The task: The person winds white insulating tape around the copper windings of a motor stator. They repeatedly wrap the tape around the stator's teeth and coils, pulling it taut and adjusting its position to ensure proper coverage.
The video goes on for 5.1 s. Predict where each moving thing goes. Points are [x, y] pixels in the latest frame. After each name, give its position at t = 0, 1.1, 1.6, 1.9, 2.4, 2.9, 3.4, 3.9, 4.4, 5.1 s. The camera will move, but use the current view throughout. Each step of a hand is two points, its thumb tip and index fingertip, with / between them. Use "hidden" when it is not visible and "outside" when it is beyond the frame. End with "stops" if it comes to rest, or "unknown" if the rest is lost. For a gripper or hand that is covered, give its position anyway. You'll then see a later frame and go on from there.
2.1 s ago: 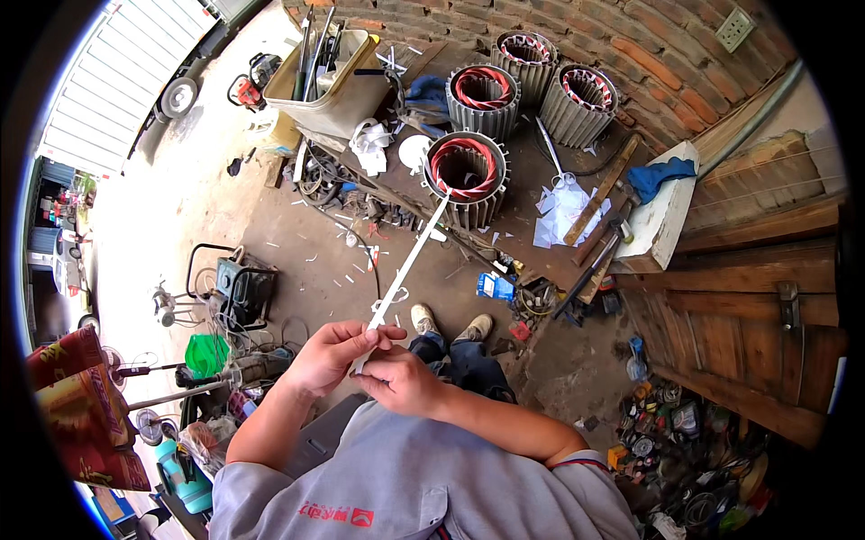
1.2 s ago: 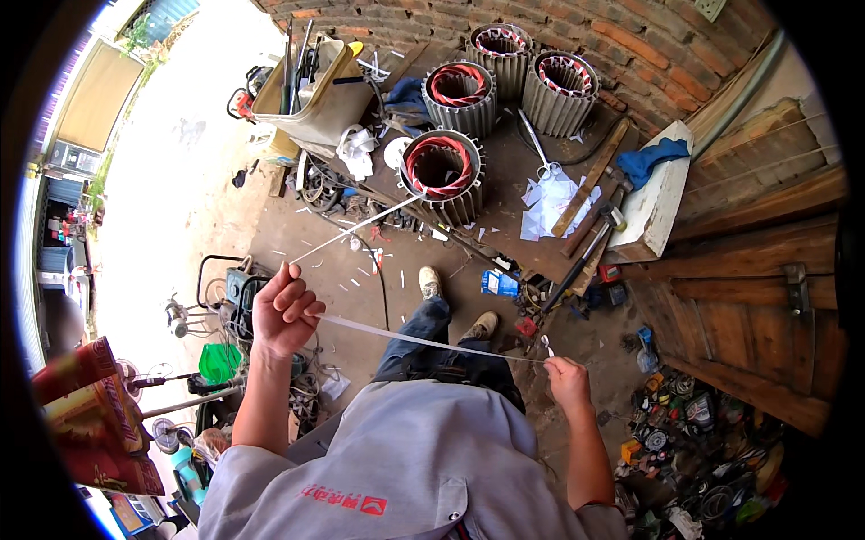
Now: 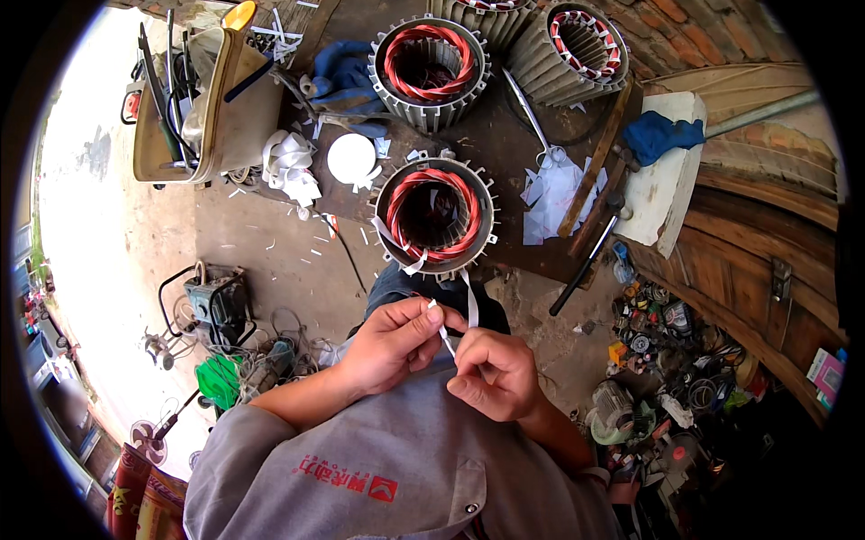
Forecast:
white insulating tape strip: [443, 331] [468, 281] [481, 271] [387, 230] [468, 310] [488, 482] [432, 362] [553, 318] [621, 333] [439, 252]
left hand: [435, 313]/[458, 326] [417, 305]/[434, 306] [405, 301]/[419, 306] [415, 273]/[422, 266] [406, 198]/[412, 185] [365, 440]/[365, 440] [460, 309]/[455, 300] [501, 306]/[501, 256] [431, 222]/[430, 210] [425, 252]/[426, 238]
right hand: [446, 392]/[463, 375] [503, 282]/[501, 284] [492, 254]/[494, 255] [468, 286]/[469, 282] [471, 349]/[457, 296] outside/[680, 523] [465, 469]/[445, 454] [781, 370]/[744, 401] unknown

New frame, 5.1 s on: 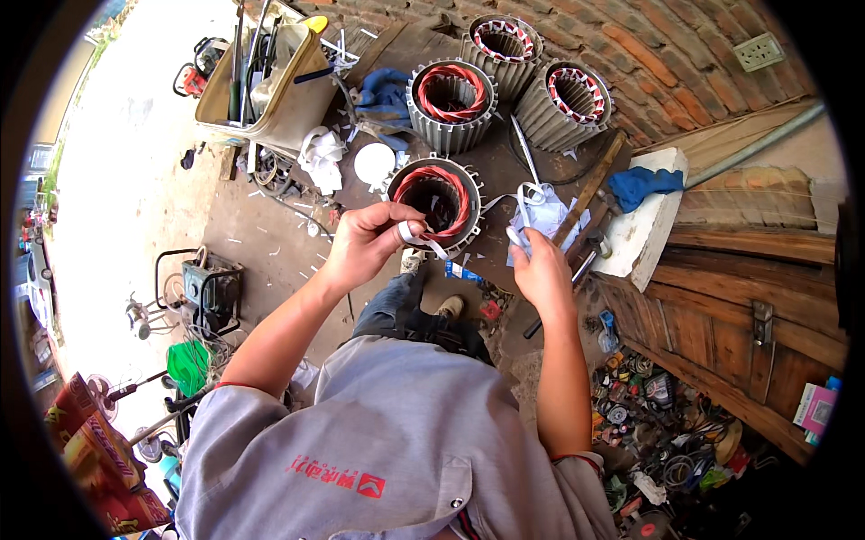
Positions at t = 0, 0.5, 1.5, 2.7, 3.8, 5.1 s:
white insulating tape strip: [430, 244] [440, 226] [440, 259] [421, 272] [531, 233] [488, 243]
left hand: [418, 230]/[421, 221] [415, 236]/[417, 207] [430, 246]/[431, 233] [412, 247]/[427, 240] [410, 248]/[420, 245] [424, 246]/[428, 237]
right hand: [523, 239]/[528, 239] [455, 199]/[450, 197] [444, 242]/[437, 258] [419, 294]/[421, 306] [624, 223]/[619, 250] [499, 252]/[512, 245]

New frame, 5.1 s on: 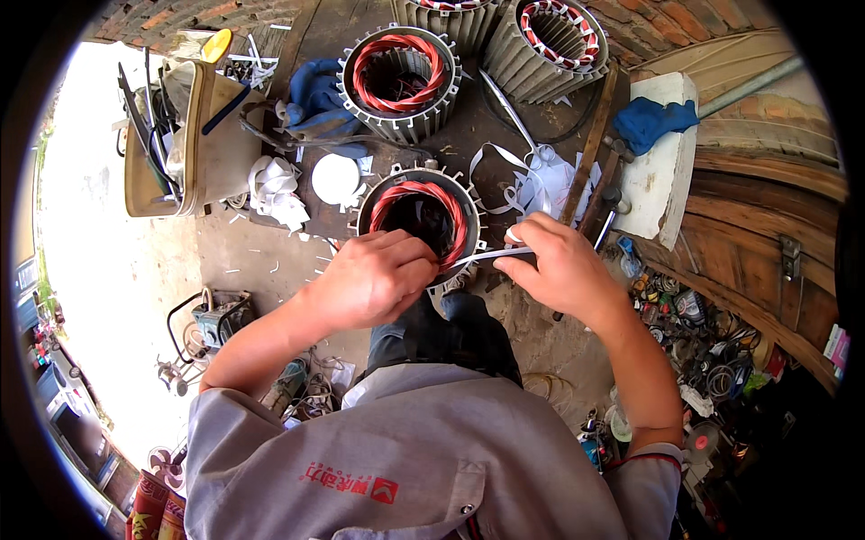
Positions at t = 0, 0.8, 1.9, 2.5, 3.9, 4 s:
white insulating tape strip: [493, 254] [584, 354] [381, 437] [448, 355] [447, 297] [446, 296]
left hand: [420, 278]/[421, 269] [390, 225]/[373, 173] [197, 395]/[206, 375] [401, 395]/[402, 328] [370, 303]/[377, 315] [369, 301]/[375, 312]
right hand: [508, 258]/[522, 244] [658, 414]/[687, 406] [652, 369]/[652, 362] [518, 414]/[516, 381] [475, 281]/[482, 285] [473, 282]/[482, 284]

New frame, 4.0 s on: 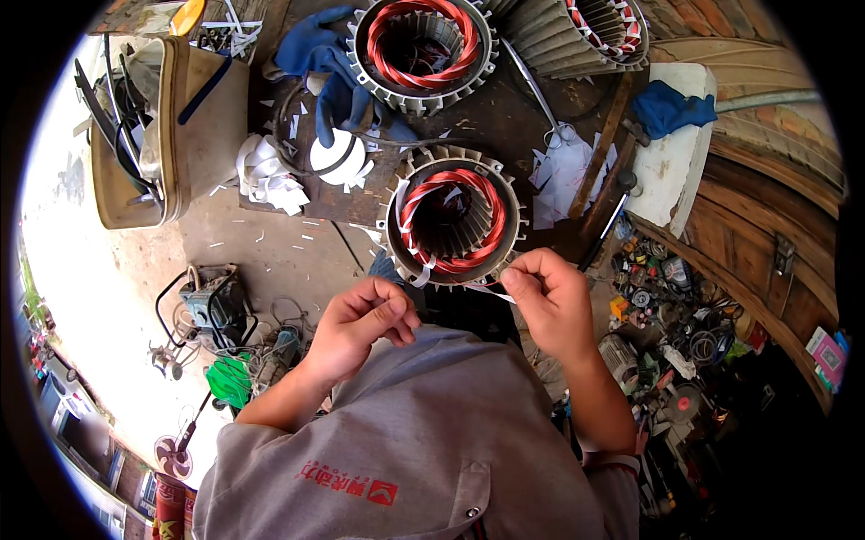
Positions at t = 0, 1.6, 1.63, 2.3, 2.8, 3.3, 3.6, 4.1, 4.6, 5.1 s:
white insulating tape strip: [476, 289] [459, 321] [480, 321] [471, 341] [629, 379] [596, 399] [601, 369] [602, 360] [608, 358] [628, 307]
left hand: [395, 299]/[402, 309] [471, 325]/[473, 312] [473, 329]/[476, 315] [544, 326]/[556, 327] [488, 319]/[498, 282] [445, 235]/[443, 217] [451, 236]/[453, 205] [434, 235]/[463, 220] [435, 230]/[443, 228] [448, 239]/[450, 233]
right hand: [505, 275]/[512, 276] [435, 470]/[427, 452] [450, 481]/[447, 463] [563, 341]/[522, 320] unknown

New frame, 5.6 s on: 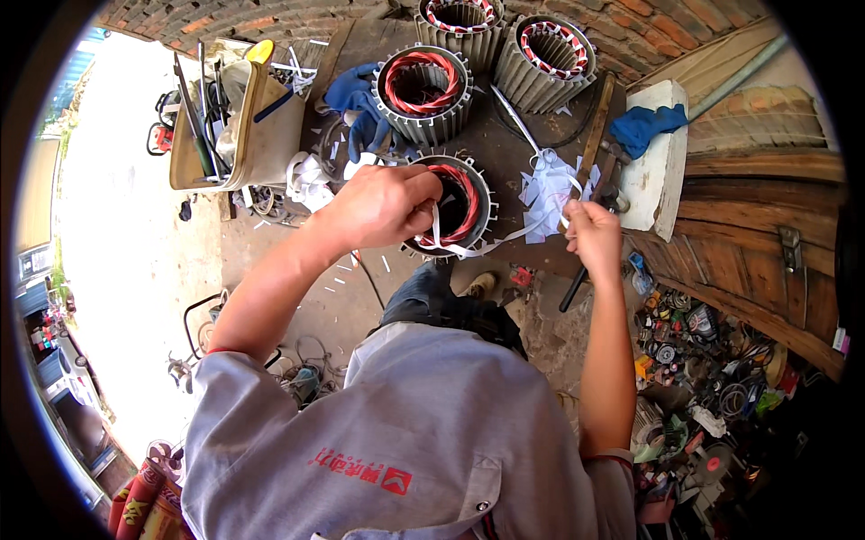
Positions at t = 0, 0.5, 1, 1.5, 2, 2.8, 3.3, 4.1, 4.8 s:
white insulating tape strip: [500, 242] [431, 234] [436, 270] [440, 266] [443, 251] [436, 255] [425, 277] [418, 275] [451, 261]
left hand: [420, 205]/[426, 196] [413, 224]/[422, 217] [430, 266]/[439, 252] [433, 310]/[451, 299] [421, 245]/[434, 224] [423, 234]/[425, 231] [422, 263]/[436, 250] [414, 253]/[436, 244] [414, 253]/[426, 249]
right hand: [571, 204]/[564, 211] [445, 231]/[444, 224] [456, 277]/[434, 264] [443, 264]/[443, 270] [460, 242]/[450, 248] [448, 239]/[443, 252] [427, 273]/[423, 290] [423, 277]/[414, 301] [463, 280]/[465, 284]

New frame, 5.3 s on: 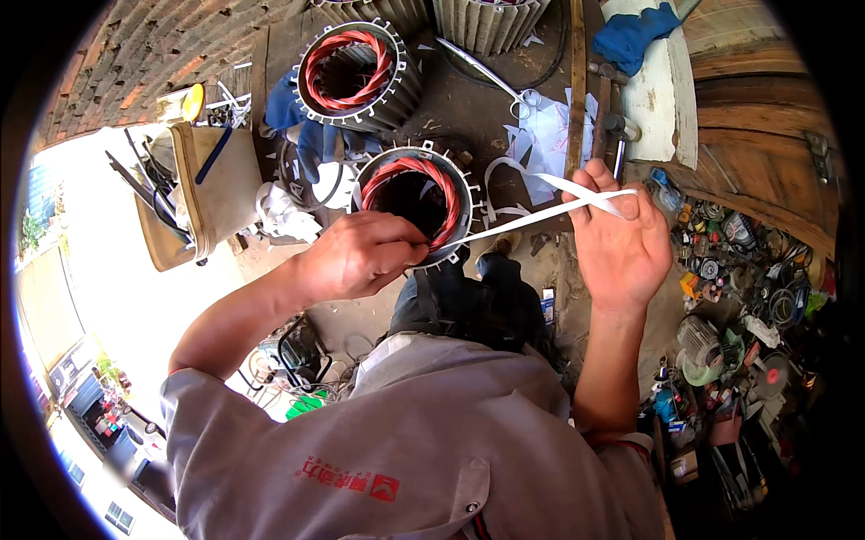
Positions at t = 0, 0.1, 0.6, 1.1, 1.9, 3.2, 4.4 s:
white insulating tape strip: [534, 217] [508, 239] [515, 232] [526, 403] [422, 442] [423, 285] [447, 255]
left hand: [412, 259]/[416, 254] [417, 258]/[415, 255] [411, 268]/[415, 258] [460, 271]/[451, 240] [315, 455]/[312, 437] [398, 319]/[409, 317] [426, 228]/[423, 225]
right hand: [641, 170]/[626, 181] [630, 172]/[614, 188] [573, 146]/[574, 180] [577, 505]/[610, 482] [613, 318]/[616, 315] [483, 217]/[488, 235] [469, 254]/[466, 244]

